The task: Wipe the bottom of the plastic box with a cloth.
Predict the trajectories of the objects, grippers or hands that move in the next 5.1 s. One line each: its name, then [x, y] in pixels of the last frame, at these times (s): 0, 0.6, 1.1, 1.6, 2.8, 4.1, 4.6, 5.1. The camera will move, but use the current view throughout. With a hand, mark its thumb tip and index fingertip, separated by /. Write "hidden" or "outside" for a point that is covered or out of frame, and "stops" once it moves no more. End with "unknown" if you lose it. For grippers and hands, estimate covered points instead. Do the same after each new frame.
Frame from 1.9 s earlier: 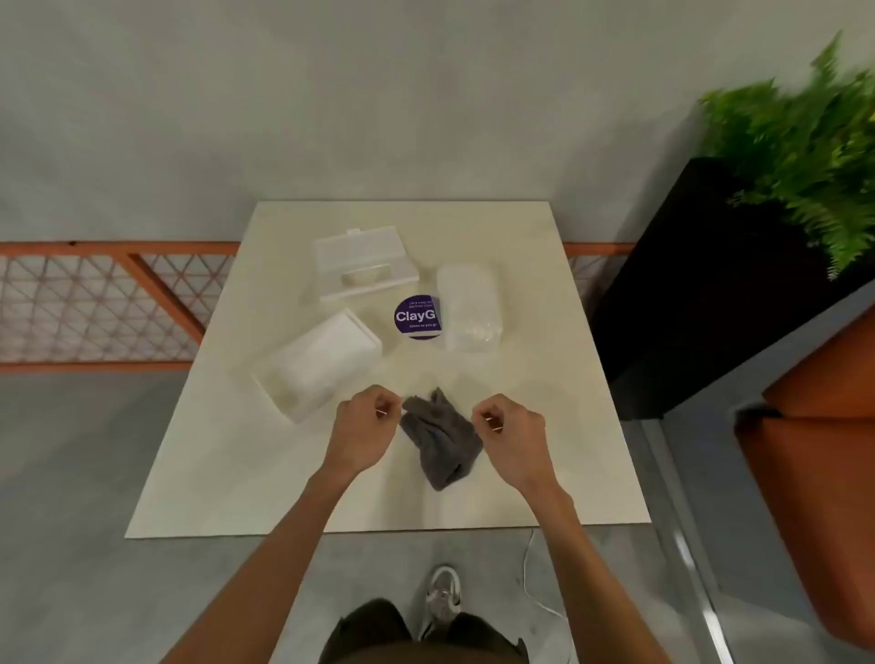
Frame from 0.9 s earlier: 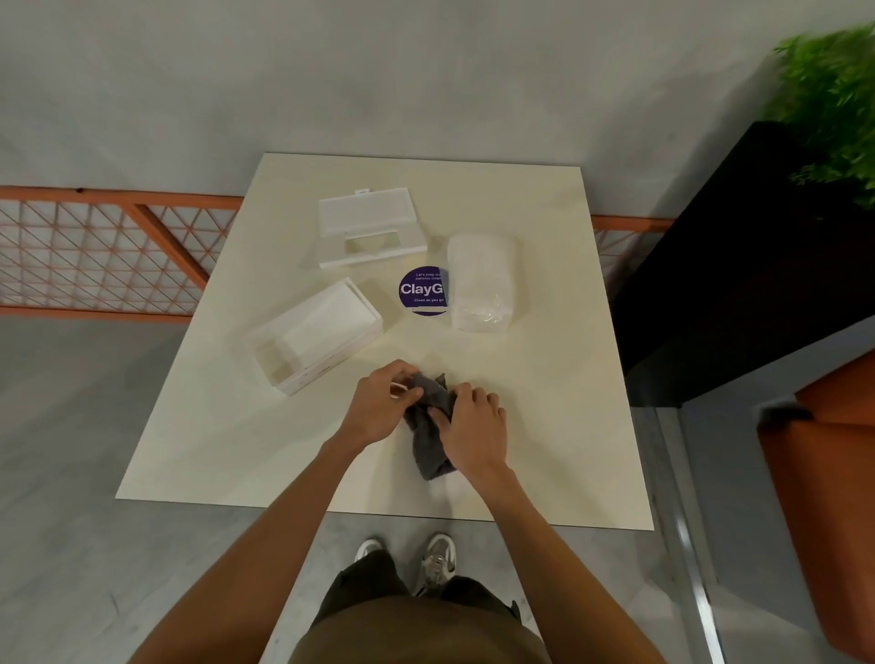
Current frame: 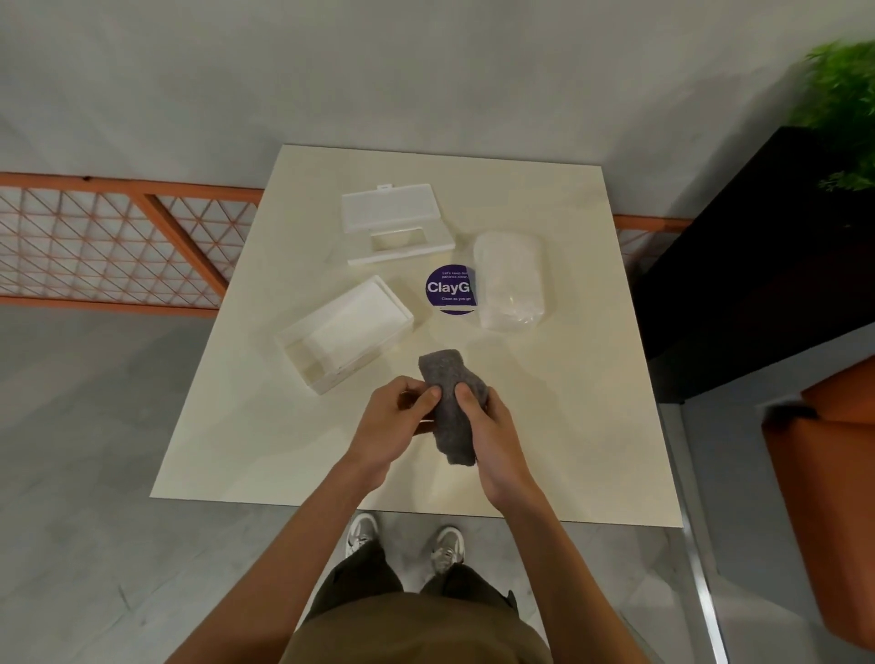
dark gray cloth: [453, 405] [402, 410] [398, 406] [405, 379] [355, 321] [338, 319] [317, 321] [342, 310]
white plastic box: [347, 333] [347, 333] [345, 330] [347, 317] [361, 327] [356, 319] [359, 311] [359, 304]
left hand: [436, 389]/[437, 396] [323, 371]/[294, 319] [321, 386]/[291, 326] [297, 339]/[293, 319] [286, 334]/[305, 335] [277, 326]/[301, 325] [279, 315]/[304, 324] [279, 311]/[305, 321]
right hand: [460, 384]/[457, 386] [413, 392]/[406, 383] [418, 385]/[399, 386] [418, 363]/[412, 354] [342, 325]/[348, 302] [327, 320]/[334, 300] [301, 331]/[313, 310] [335, 325]/[337, 302]

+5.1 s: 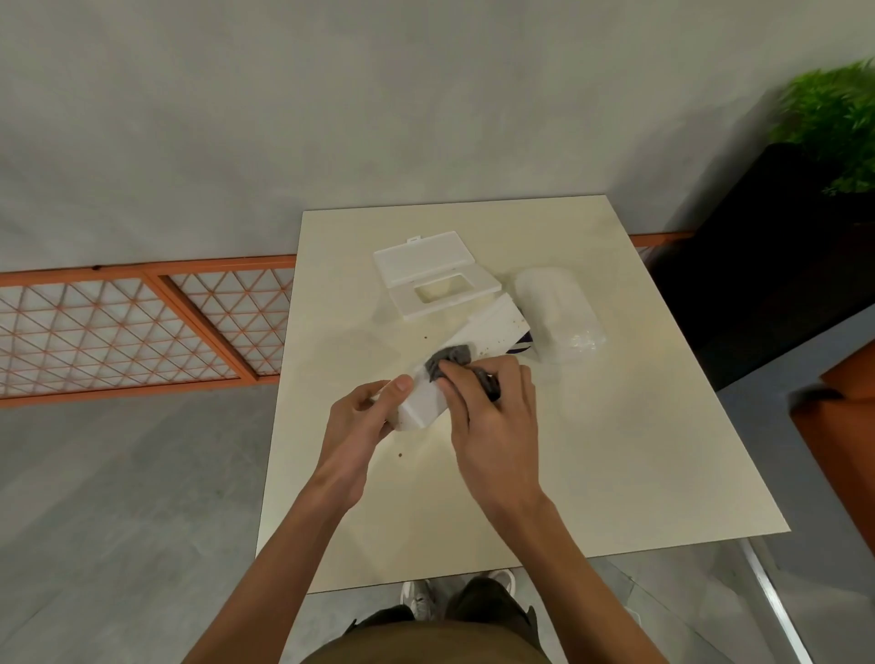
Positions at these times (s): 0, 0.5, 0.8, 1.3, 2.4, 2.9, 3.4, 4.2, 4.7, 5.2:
dark gray cloth: [459, 371] [440, 388] [446, 389] [460, 381] [447, 356] [424, 372] [458, 354] [438, 360] [479, 334] [475, 366]
white plastic box: [458, 361] [457, 355] [459, 350] [456, 349] [451, 352] [452, 347] [449, 354] [458, 343] [449, 366] [452, 385]
left hand: [405, 382]/[408, 386] [406, 371]/[411, 391] [409, 365]/[413, 392] [401, 371]/[407, 384] [397, 376]/[397, 375] [394, 372]/[399, 376] [398, 379]/[396, 376] [399, 367]/[404, 373] [398, 378]/[394, 367] [408, 384]/[395, 351]
right hand: [454, 386]/[453, 364] [427, 404]/[425, 380] [436, 402]/[433, 382] [454, 393]/[453, 372] [449, 371]/[449, 348] [432, 393]/[425, 365] [460, 369]/[457, 343] [439, 378]/[436, 351] [487, 339]/[473, 315] [469, 362]/[462, 357]

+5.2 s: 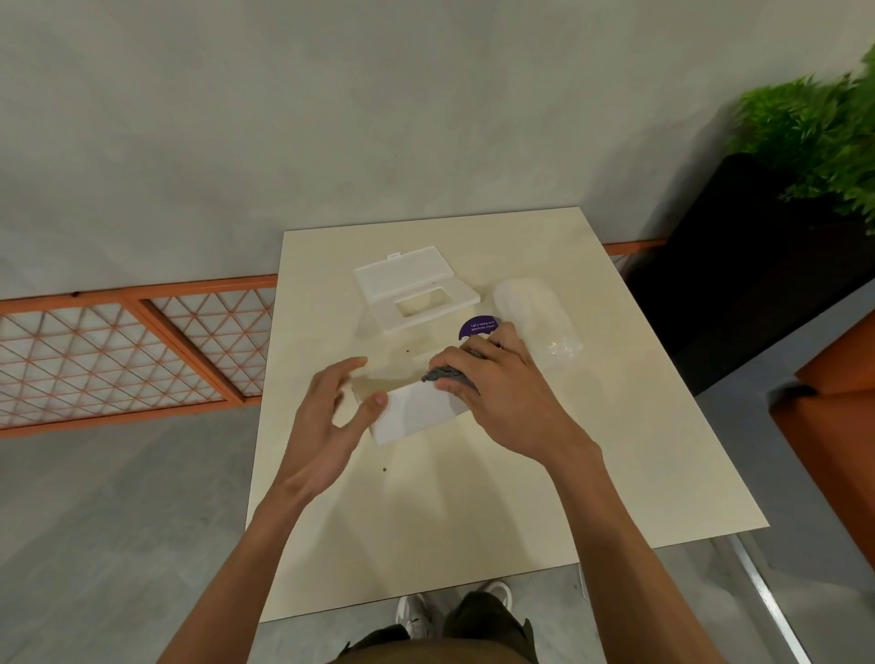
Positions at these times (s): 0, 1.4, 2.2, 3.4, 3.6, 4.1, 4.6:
dark gray cloth: [450, 376] [441, 370] [451, 361] [471, 338] [431, 364] [481, 369] [463, 391]
white plastic box: [428, 396] [432, 356] [432, 353] [416, 354] [416, 349] [414, 352] [382, 373]
left hand: [384, 397]/[371, 365] [389, 353]/[395, 366] [391, 355]/[398, 367] [370, 352]/[380, 362] [367, 348]/[376, 359] [379, 354]/[381, 359] [392, 368]/[403, 354]
right hand: [444, 372]/[437, 368] [430, 361]/[437, 338] [443, 354]/[448, 342] [466, 330]/[468, 312] [429, 356]/[431, 336] [498, 334]/[488, 334] [479, 353]/[469, 353]

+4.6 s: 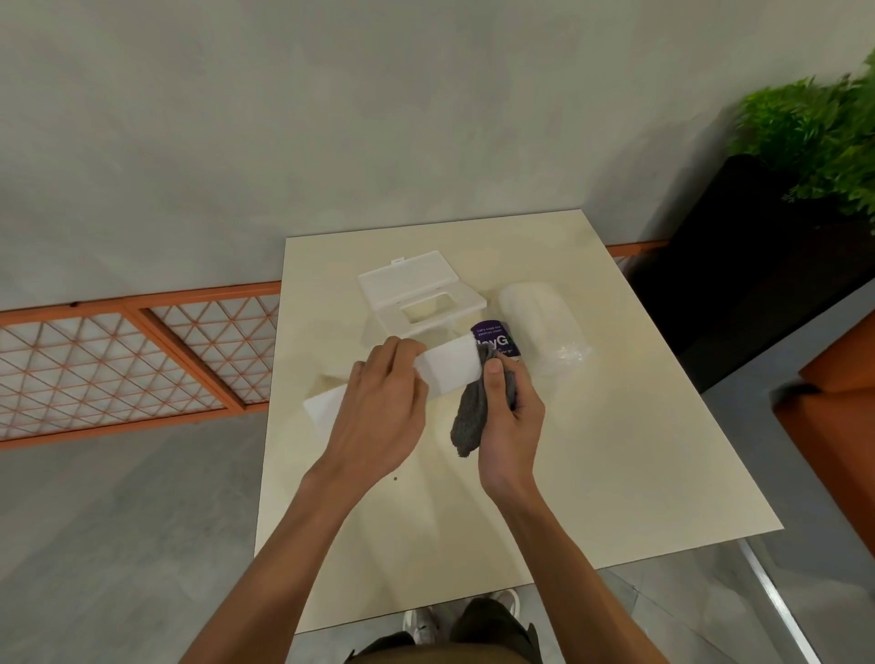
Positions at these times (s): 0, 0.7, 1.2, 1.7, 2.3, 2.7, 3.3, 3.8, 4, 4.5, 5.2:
dark gray cloth: [479, 400] [486, 373] [479, 380] [469, 375] [462, 369] [477, 384] [467, 409] [484, 411] [513, 380] [461, 377] [439, 369]
white plastic box: [396, 383] [392, 387] [416, 380] [421, 382] [428, 378] [430, 376] [424, 420] [416, 390] [412, 379] [425, 375] [417, 379]
left hand: [407, 378]/[417, 363] [423, 352]/[422, 368] [426, 358]/[425, 373] [425, 355]/[427, 376] [423, 352]/[425, 371] [420, 357]/[429, 372] [422, 364]/[426, 389] [361, 362]/[364, 387] [350, 346]/[355, 384] [371, 345]/[387, 383] [364, 348]/[378, 387]
right hand: [495, 362]/[483, 361] [479, 349]/[478, 334] [472, 361]/[469, 340] [468, 367]/[470, 344] [461, 366]/[462, 346] [460, 375]/[470, 353] [454, 391]/[455, 372] [488, 382]/[486, 368] [532, 345]/[523, 334] [447, 366]/[453, 345] [438, 361]/[426, 342]

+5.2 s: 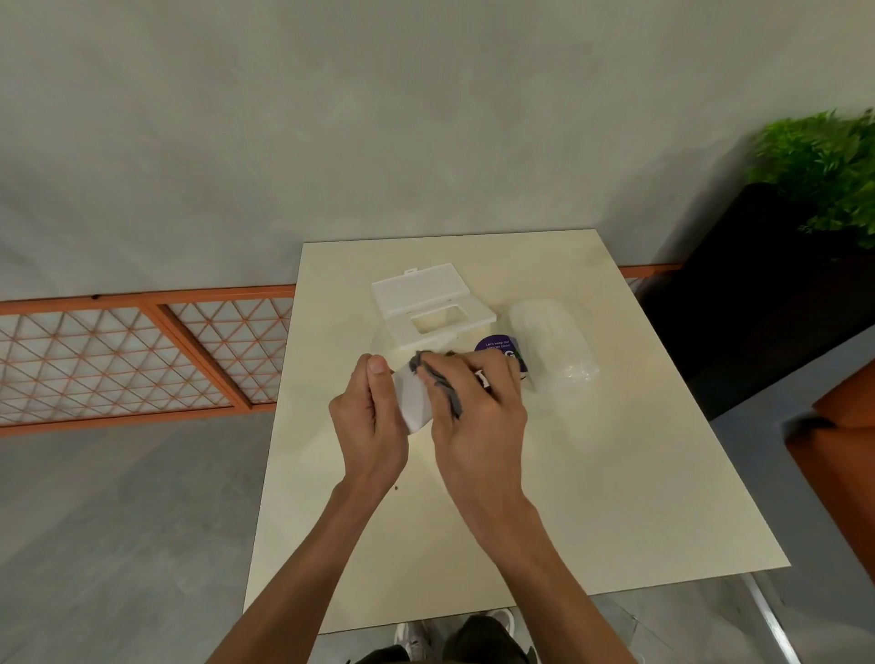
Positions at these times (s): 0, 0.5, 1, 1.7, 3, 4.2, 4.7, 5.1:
dark gray cloth: [446, 382] [418, 390] [428, 367] [434, 358] [496, 360] [432, 369] [471, 346] [457, 350]
white plastic box: [424, 390] [421, 376] [418, 387] [426, 370] [434, 375] [442, 361] [437, 363] [434, 368]
left hand: [373, 357]/[385, 396] [364, 343]/[368, 387] [364, 348]/[376, 396] [385, 331]/[375, 374] [382, 345]/[370, 393] [391, 327]/[383, 378] stops
right hand: [446, 374]/[435, 355] [418, 389]/[407, 372] [441, 368]/[429, 350] [440, 353]/[431, 336] [484, 338]/[497, 331] [450, 381]/[437, 360] [477, 342]/[468, 325] [464, 349]/[455, 331]

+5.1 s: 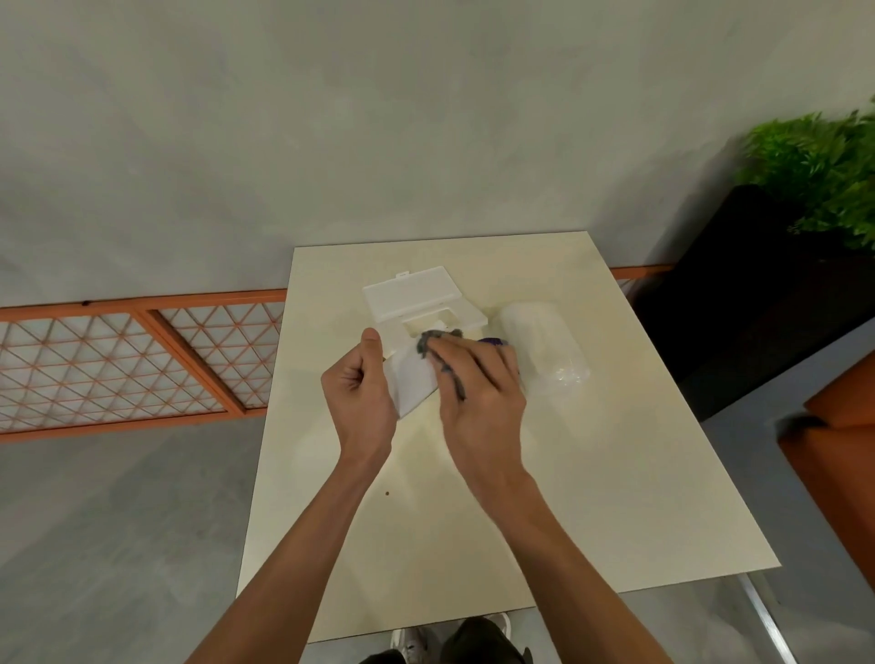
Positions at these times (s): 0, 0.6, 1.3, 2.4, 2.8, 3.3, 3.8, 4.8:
dark gray cloth: [443, 356] [485, 373] [456, 398] [431, 389] [452, 373] [426, 384] [440, 374] [414, 380]
white plastic box: [420, 374] [420, 380] [429, 393] [441, 378] [432, 371] [439, 370] [432, 373] [417, 380]
left hand: [372, 333]/[363, 386] [371, 341]/[364, 398] [395, 361]/[397, 402] [376, 338]/[382, 395] [370, 338]/[370, 392] [368, 335]/[371, 394] [359, 343]/[364, 400] [336, 353]/[346, 408]
right hand: [449, 354]/[441, 336] [485, 329]/[469, 325] [432, 371]/[424, 374] [423, 377]/[414, 367] [437, 362]/[430, 349] [418, 368]/[410, 356] [430, 359]/[423, 349] [408, 382]/[416, 342]

